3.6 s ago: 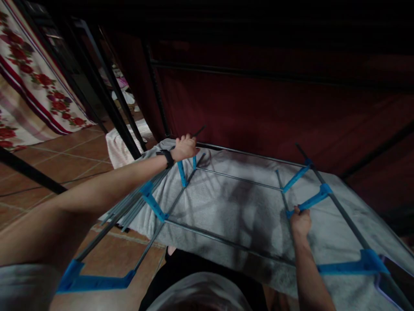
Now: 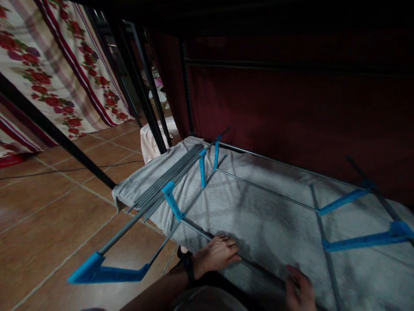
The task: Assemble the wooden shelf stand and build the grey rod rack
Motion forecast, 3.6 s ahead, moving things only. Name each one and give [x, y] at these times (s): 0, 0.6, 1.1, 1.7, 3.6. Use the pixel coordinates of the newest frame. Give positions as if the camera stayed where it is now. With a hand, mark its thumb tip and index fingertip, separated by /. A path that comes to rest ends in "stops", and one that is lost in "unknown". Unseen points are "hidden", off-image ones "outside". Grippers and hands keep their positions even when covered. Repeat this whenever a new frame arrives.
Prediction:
grey rod rack with blue brackets: [246, 261] [241, 258] [236, 253] stops
left hand: [240, 262]/[235, 257] [229, 249]/[231, 249] [195, 285]/[197, 291] [153, 283]/[150, 292] unknown

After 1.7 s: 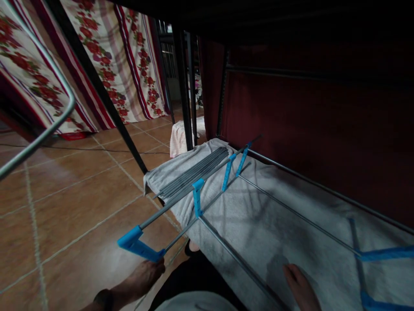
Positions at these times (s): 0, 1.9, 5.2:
right hand: [285, 270]/[283, 273] [285, 267]/[285, 271] [306, 277]/[304, 268]

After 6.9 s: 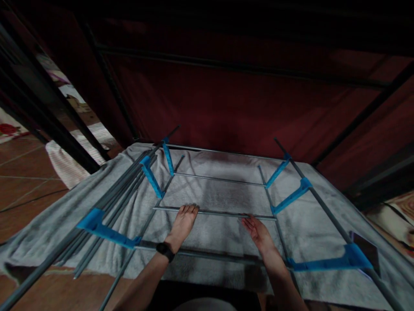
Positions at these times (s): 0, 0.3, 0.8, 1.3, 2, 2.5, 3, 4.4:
left hand: [193, 214]/[199, 210] [200, 214]/[204, 211] [200, 212]/[209, 210] [206, 211]/[211, 209] [211, 211]/[216, 207] [214, 212]/[219, 208] unknown
right hand: [252, 218]/[251, 218] [252, 217]/[251, 218] [248, 219]/[247, 218] [252, 219]/[248, 212] [255, 215]/[250, 209] [254, 215]/[250, 209] [252, 215]/[250, 211] [258, 223]/[258, 217]

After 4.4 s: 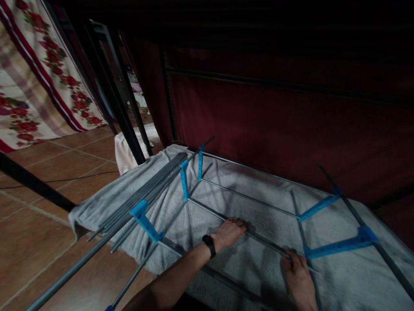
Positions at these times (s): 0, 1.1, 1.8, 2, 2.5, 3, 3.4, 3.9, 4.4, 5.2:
grey rod rack with blue brackets: [230, 283] [230, 283] [235, 278] [235, 280] [237, 282] [246, 286] [255, 290] stops
grey metal rod: [243, 231] [237, 222] [238, 220] [237, 220] stops
left hand: [245, 235]/[247, 233] [240, 229]/[247, 227] [243, 227]/[246, 225] [243, 227]/[246, 224] [247, 229]/[251, 225] [289, 250]/[295, 249] [303, 253]/[306, 253] [303, 254]/[304, 256] [302, 249]/[307, 252] [302, 248]/[304, 251]
right hand: [286, 260]/[285, 252] [296, 260]/[301, 252] [310, 263]/[312, 255] [310, 262]/[311, 253] [307, 260]/[312, 254] [307, 259]/[311, 255] [309, 259]/[308, 253] [309, 259]/[309, 252] [308, 255]/[309, 251] [309, 255]/[308, 252]

